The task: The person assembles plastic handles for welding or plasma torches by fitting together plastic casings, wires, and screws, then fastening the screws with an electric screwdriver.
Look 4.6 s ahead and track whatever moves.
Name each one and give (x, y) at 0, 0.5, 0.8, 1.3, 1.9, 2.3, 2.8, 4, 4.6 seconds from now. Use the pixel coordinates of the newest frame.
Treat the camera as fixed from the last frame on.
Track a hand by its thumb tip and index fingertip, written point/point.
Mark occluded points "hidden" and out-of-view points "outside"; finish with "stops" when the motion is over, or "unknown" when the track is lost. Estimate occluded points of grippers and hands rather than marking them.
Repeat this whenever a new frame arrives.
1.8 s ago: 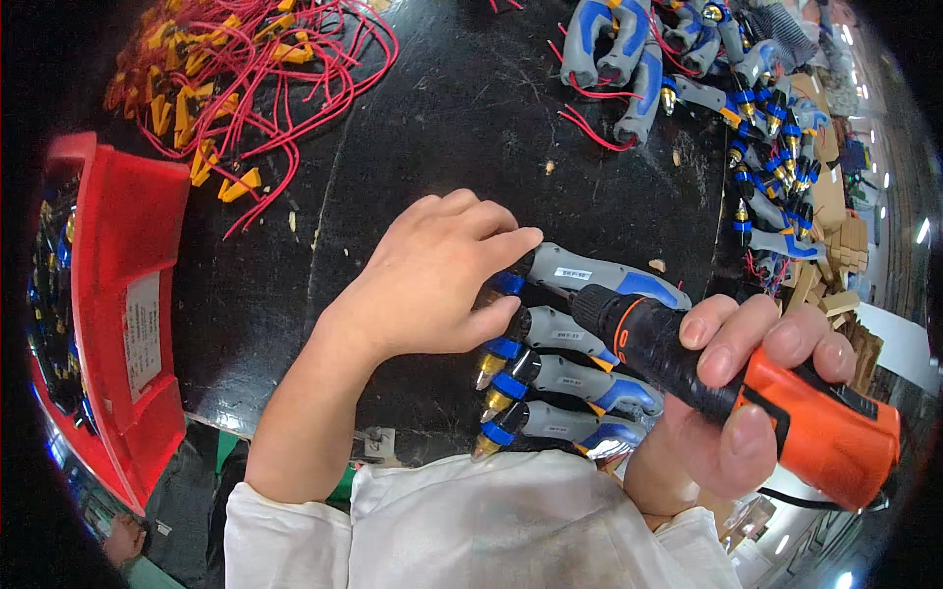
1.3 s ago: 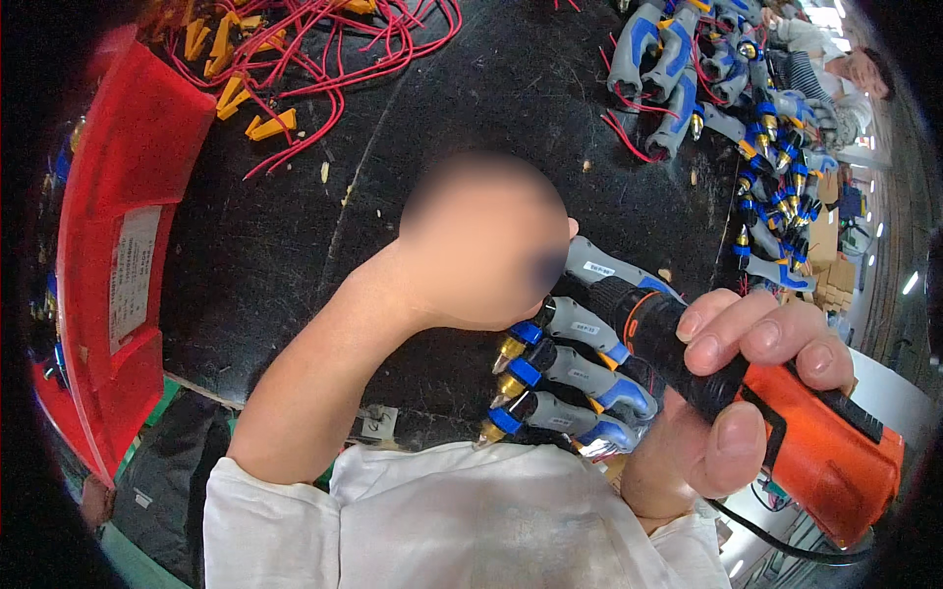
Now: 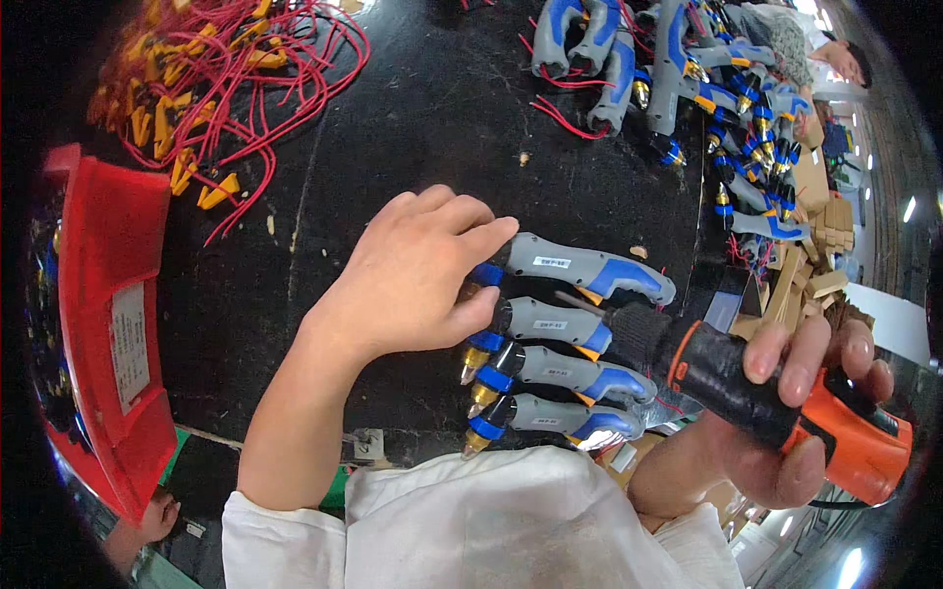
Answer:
orange and black electric screwdriver: (766, 395) (759, 395) (760, 379) (771, 366) (766, 377) (765, 387) (781, 368) (795, 327) (788, 391)
grey and blue casing half: (592, 268) (589, 266) (597, 266) (607, 255) (596, 250) (606, 243) (604, 185) stops
torch body with yellow trigger and red wires: (586, 289) (583, 285) (590, 285) (591, 283) (580, 276) (572, 259) stops
left hand: (474, 293)/(503, 227) (487, 269)/(510, 215) (493, 265)/(524, 219) (509, 268)/(522, 226) (511, 257)/(518, 212) (518, 258)/(543, 214) (508, 346)/(527, 307) (519, 345)/(543, 315) (508, 349)/(533, 306)
right hand: (786, 478)/(885, 363) (788, 439)/(837, 370) (795, 411)/(833, 354) (789, 385)/(828, 329) (776, 393)/(813, 350) (773, 402)/(808, 361) (760, 381)/(799, 327) (737, 363)/(775, 301) (764, 434)/(818, 382)

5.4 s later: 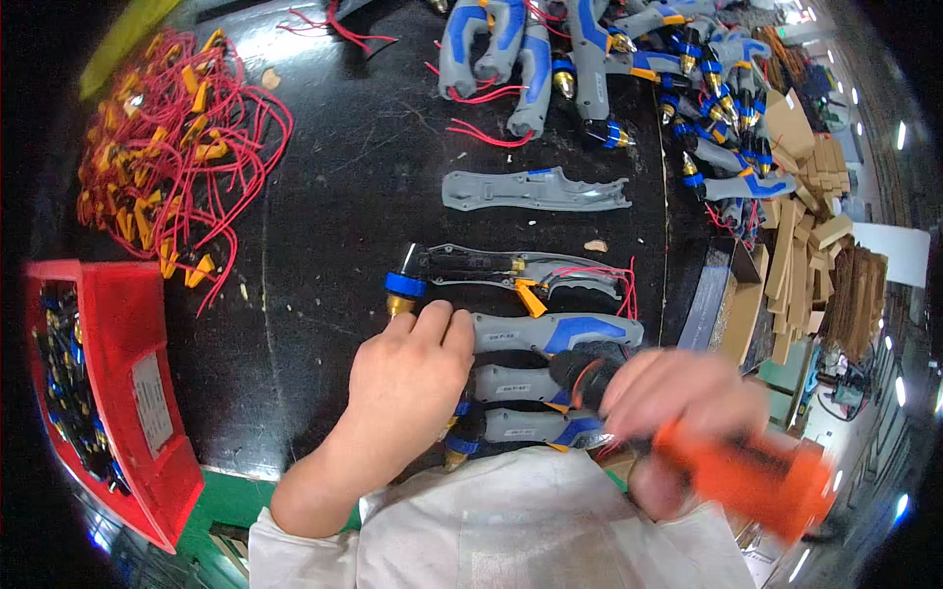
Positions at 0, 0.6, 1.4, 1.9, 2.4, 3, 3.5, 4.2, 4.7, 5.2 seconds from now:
orange and black electric screwdriver: (693, 445) (653, 489) (663, 486) (682, 484) (738, 437) (662, 435) (612, 486) (583, 524) (577, 460) (621, 454)
right hand: (624, 482)/(666, 435) (602, 509)/(675, 478) (613, 520)/(646, 502) (612, 525)/(628, 509) (722, 496)/(805, 432) (635, 486)/(732, 415) (569, 523)/(673, 493) (550, 535)/(568, 531) (544, 508)/(643, 446) (593, 492)/(704, 414)

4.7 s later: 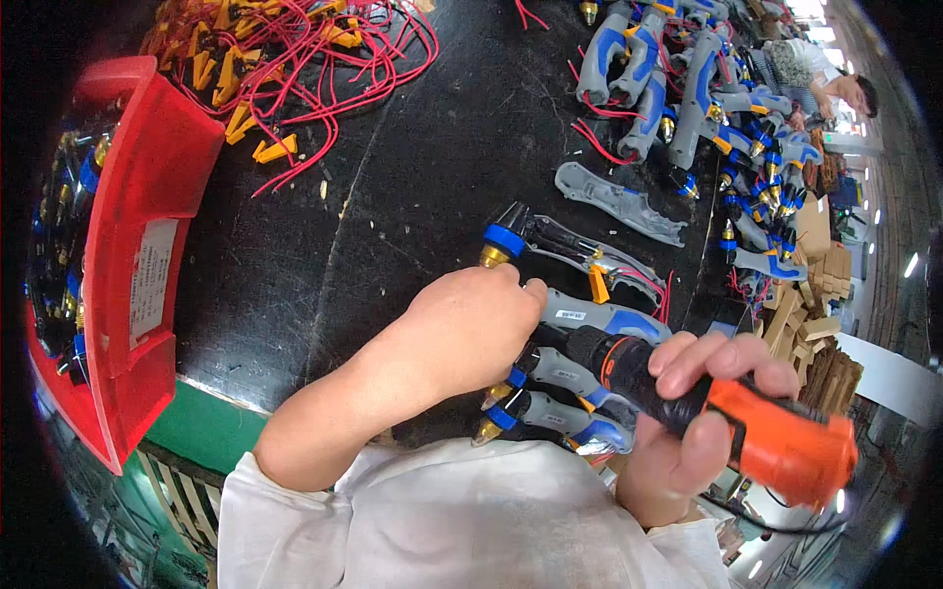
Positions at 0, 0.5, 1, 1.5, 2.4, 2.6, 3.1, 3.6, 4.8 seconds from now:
orange and black electric screwdriver: (710, 409) (731, 413) (759, 327) (762, 362) (802, 379) (794, 411) (772, 401) (782, 397) (791, 369)
grey and blue torch handle: (601, 317) (604, 320) (581, 320) (561, 323) (591, 338) (602, 334) (602, 334) (587, 338) (593, 333)
left hand: (517, 338)/(524, 303) (517, 335)/(528, 297) (515, 343)/(525, 300) (517, 340)/(523, 309) (507, 354)/(524, 307) (559, 373)/(587, 334) (542, 377)/(566, 356) (600, 369)/(621, 338) (607, 359)/(623, 334)
right hand: (661, 461)/(766, 394) (701, 448)/(789, 385) (766, 355)/(808, 289) (702, 420)/(744, 356) (779, 408)/(823, 357) (795, 427)/(825, 392) (787, 420)/(808, 384) (790, 407)/(813, 377) (749, 361)/(779, 334)

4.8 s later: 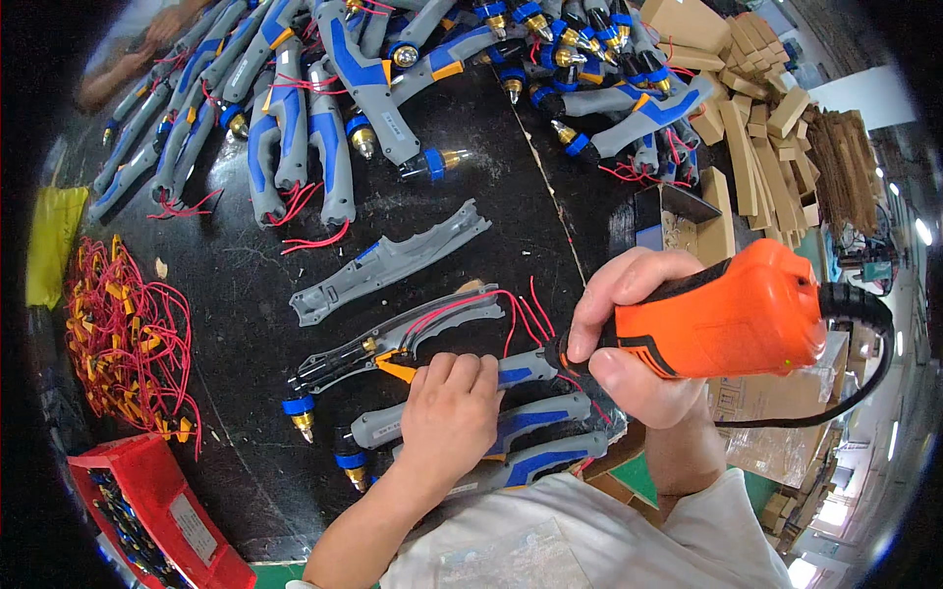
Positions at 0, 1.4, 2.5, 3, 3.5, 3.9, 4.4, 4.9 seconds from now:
orange and black electric screwdriver: (685, 327) (755, 394) (686, 461) (699, 465) (755, 444) (741, 410) (698, 423) (705, 420)
grey and blue torch handle: (449, 395) (450, 395) (451, 390) (446, 390) (422, 373) stops
grey and blue torch handle: (501, 426) (501, 426) (501, 426) (501, 426) (483, 423) (468, 428) (475, 427) (483, 422)
left hand: (497, 397)/(493, 365) (491, 401)/(493, 363) (498, 390)/(497, 359) (493, 385)/(492, 353) (524, 433)/(523, 396) (513, 434)/(514, 403) (522, 434)/(520, 404) (524, 431)/(522, 401)
right hand: (579, 374)/(615, 296) (711, 451)/(773, 380) (611, 467)/(673, 429) (625, 459)/(685, 422) (733, 456)/(778, 404) (702, 432)/(739, 372) (616, 449)/(646, 406) (655, 456)/(678, 387)

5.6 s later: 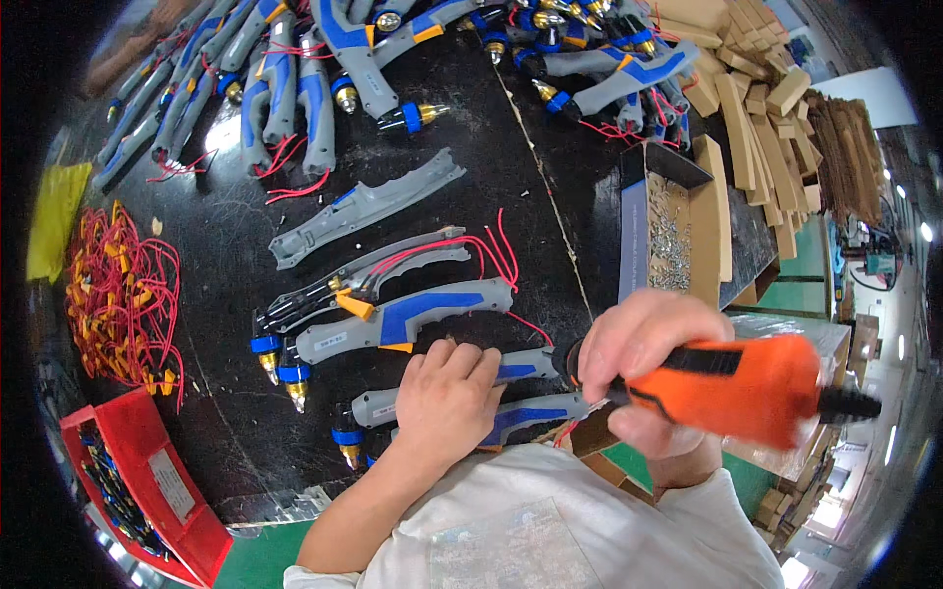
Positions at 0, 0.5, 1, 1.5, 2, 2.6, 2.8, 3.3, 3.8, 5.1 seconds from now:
orange and black electric screwdriver: (695, 383) (737, 357) (718, 340) (701, 358) (713, 334) (702, 347) (705, 375) (749, 406) (711, 442) (688, 450)
right hand: (603, 423)/(629, 361) (696, 404)/(746, 330) (637, 400)/(661, 333) (585, 397)/(613, 324) (622, 382)/(663, 311) (614, 404)/(652, 321) (605, 418)/(644, 343) (712, 466)/(780, 391) (646, 468)/(725, 415) (617, 457)/(671, 405)

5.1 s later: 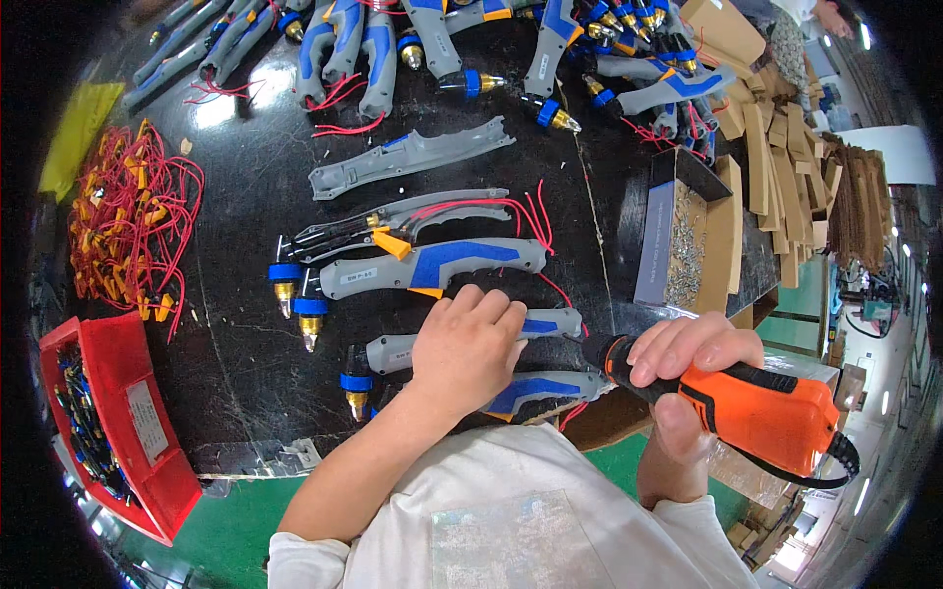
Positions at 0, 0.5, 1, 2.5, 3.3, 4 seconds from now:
orange and black electric screwdriver: (722, 399) (691, 352) (589, 301) (607, 403) (493, 517) (552, 449)
left hand: (516, 348)/(520, 312) (413, 377)/(411, 333) (422, 376)/(423, 335) (426, 370)/(426, 332) stops
right hand: (655, 406)/(708, 355) (694, 405)/(778, 275) (558, 360)/(617, 232) (560, 450)/(636, 358) (457, 510)/(443, 496) (518, 477)/(590, 391)

